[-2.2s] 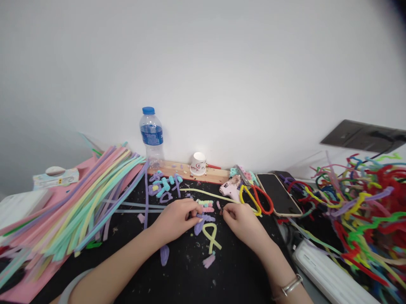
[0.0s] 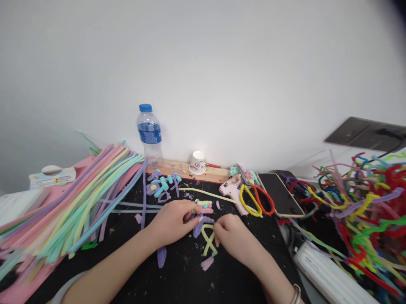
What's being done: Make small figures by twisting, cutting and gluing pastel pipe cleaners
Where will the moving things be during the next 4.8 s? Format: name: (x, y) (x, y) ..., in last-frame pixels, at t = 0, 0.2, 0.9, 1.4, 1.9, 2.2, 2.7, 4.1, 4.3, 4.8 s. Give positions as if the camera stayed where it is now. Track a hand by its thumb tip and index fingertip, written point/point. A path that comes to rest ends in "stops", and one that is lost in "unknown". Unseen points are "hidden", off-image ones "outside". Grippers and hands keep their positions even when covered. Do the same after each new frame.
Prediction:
small purple and yellow pipe cleaner figure: hidden (192, 212) (192, 212) (192, 212) (188, 214) (188, 216) (187, 219) stops
left hand: (200, 217)/(198, 217) (193, 200)/(192, 207) (190, 195)/(193, 198) (191, 214)/(196, 205) (188, 219)/(191, 208) (188, 225)/(193, 210) (189, 231)/(190, 215) (191, 207)/(189, 201) (191, 221)/(188, 210) (189, 227)/(185, 215)
right hand: (220, 226)/(220, 243) (227, 213)/(226, 228) (235, 199)/(231, 212) (235, 198)/(230, 211) (235, 199)/(230, 211) (235, 199)/(229, 211) (231, 200)/(227, 212) stops

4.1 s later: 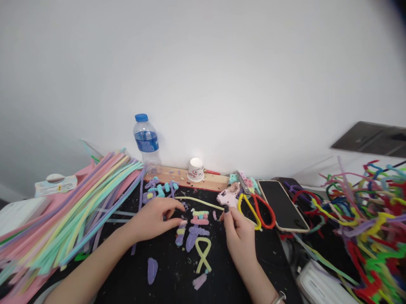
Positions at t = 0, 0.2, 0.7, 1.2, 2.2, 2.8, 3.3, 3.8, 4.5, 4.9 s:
left hand: (184, 218)/(184, 212) (184, 233)/(182, 221) (182, 240)/(179, 226) (184, 238)/(181, 226) (178, 205)/(178, 206) (178, 201)/(170, 208) (178, 202)/(170, 209) (176, 199)/(173, 211) (184, 235)/(182, 223) (182, 243)/(182, 225)

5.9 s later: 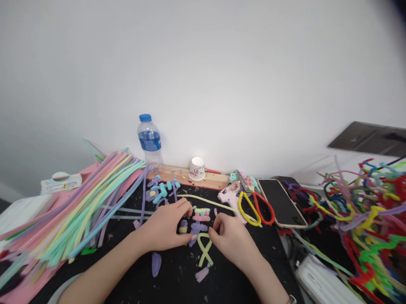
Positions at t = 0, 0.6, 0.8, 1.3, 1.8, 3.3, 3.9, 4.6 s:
pale yellow pipe cleaner loop: (205, 247) (204, 238) (203, 233) (202, 228) (198, 215) (193, 209) (187, 203) (179, 194)
scissors with red and yellow handles: (250, 199) (250, 199) (250, 199) (250, 199) (250, 199) (250, 199) (247, 198) (220, 209)
left hand: (191, 234)/(189, 220) (196, 237)/(200, 223) (197, 249)/(207, 217) (197, 237)/(207, 217) (194, 223)/(200, 205) (198, 215)/(194, 209) (191, 203)/(188, 199) (182, 194)/(178, 191)
right hand: (213, 228)/(216, 233) (213, 234)/(215, 232) (212, 230)/(215, 225) (210, 224)/(213, 221) (205, 228)/(202, 209) (214, 216)/(211, 213) (251, 207)/(253, 201) (217, 217)/(225, 217)

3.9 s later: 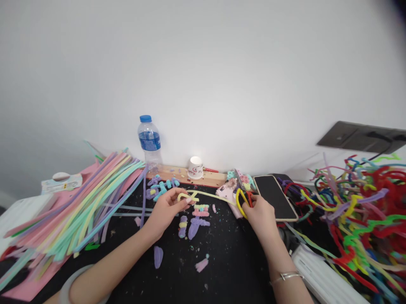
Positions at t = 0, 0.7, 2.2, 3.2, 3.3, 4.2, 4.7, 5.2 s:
pale yellow pipe cleaner loop: (187, 198) (180, 190) stops
scissors with red and yellow handles: (244, 194) (218, 204) (207, 216) (209, 214) (209, 214) (210, 218) (213, 207) (205, 215)
left hand: (190, 198)/(188, 196) (182, 190)/(178, 188) (181, 191)/(177, 188) (185, 193)/(180, 188) (185, 193)/(180, 188) (187, 194)/(180, 190) (182, 190)/(178, 187) (181, 190)/(176, 188)
right hand: (247, 202)/(249, 197) (215, 211)/(223, 211) (199, 222)/(213, 230) (204, 221)/(216, 223) (204, 220)/(217, 224) (204, 222)/(217, 231) (206, 217)/(216, 214) (199, 226)/(210, 222)

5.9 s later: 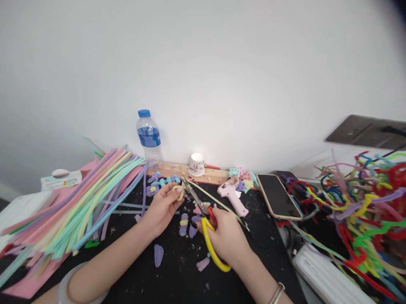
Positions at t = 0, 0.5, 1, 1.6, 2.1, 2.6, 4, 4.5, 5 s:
pale yellow pipe cleaner loop: (180, 190) (181, 191) (181, 193) (182, 193) (187, 196) (193, 203) (205, 236) stops
scissors with red and yellow handles: (207, 215) (213, 206) (210, 213) (210, 215) (224, 199) (238, 189) (240, 193) stops
left hand: (182, 188)/(178, 185) (184, 190)/(180, 186) (187, 192)/(182, 189) (188, 193)/(182, 190) (192, 197)/(186, 192) (192, 204)/(200, 190) (195, 218)/(186, 225) (196, 225)/(189, 229) (196, 223)/(189, 229)
right hand: (200, 222)/(211, 227) (207, 217)/(216, 214) (203, 222)/(213, 220) (203, 221)/(216, 226) (219, 204)/(227, 210) (234, 197)/(231, 190) (215, 231)/(220, 237) (212, 231)/(215, 240) (211, 228)/(214, 231)

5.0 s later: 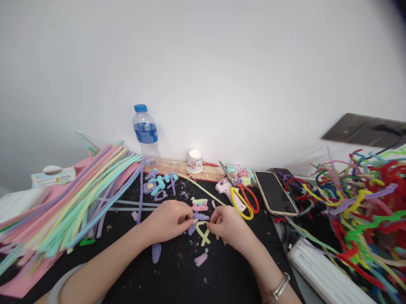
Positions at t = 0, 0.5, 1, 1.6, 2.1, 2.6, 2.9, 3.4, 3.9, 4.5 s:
pale yellow pipe cleaner loop: (202, 231) (204, 230) (205, 225) (200, 210) (172, 175) (161, 168) (156, 165) (177, 174) (189, 222) (186, 235)
short purple pipe cleaner piece: (173, 184) (173, 184) (173, 184) (173, 184) (173, 184) (173, 184) (173, 184) (173, 184) (173, 184) (191, 177)
left hand: (194, 219)/(187, 225) (194, 216)/(184, 225) (193, 211)/(187, 219) (199, 214)/(191, 222) (176, 178)/(174, 187) (164, 173)/(161, 177) (159, 169)/(156, 174) (179, 181)/(177, 185) (184, 233)/(186, 231) (174, 245)/(182, 243)
right hand: (209, 224)/(212, 227) (214, 225)/(212, 225) (214, 224)/(214, 223) (204, 211)/(207, 207) (220, 197)/(216, 195) (224, 196)/(220, 192) (222, 198)/(217, 193) (211, 194)/(212, 204) (182, 184)/(180, 187) (192, 171)/(191, 172)

